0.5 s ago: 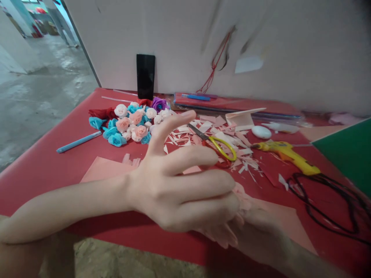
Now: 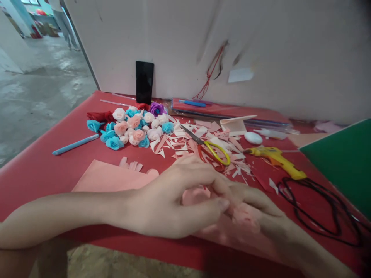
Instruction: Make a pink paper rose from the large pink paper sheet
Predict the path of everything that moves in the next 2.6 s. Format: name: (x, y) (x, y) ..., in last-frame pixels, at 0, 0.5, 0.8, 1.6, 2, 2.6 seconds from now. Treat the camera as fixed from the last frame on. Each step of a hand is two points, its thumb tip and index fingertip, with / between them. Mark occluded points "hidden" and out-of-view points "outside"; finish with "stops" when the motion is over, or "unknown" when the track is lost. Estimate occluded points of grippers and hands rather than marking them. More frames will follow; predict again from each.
small pink paper rose: (246, 218) (241, 218) (236, 213) (232, 201) (216, 177) (218, 179)
left hand: (227, 197)/(229, 213) (229, 201)/(222, 216) (224, 199)/(222, 212) (220, 192)/(218, 201) (201, 167)/(211, 172) (212, 183)/(205, 184)
right hand: (242, 210)/(230, 226) (237, 207)/(223, 223) (237, 206)/(219, 220) (224, 196)/(216, 212) (216, 183)/(213, 200) (210, 190)/(211, 210)

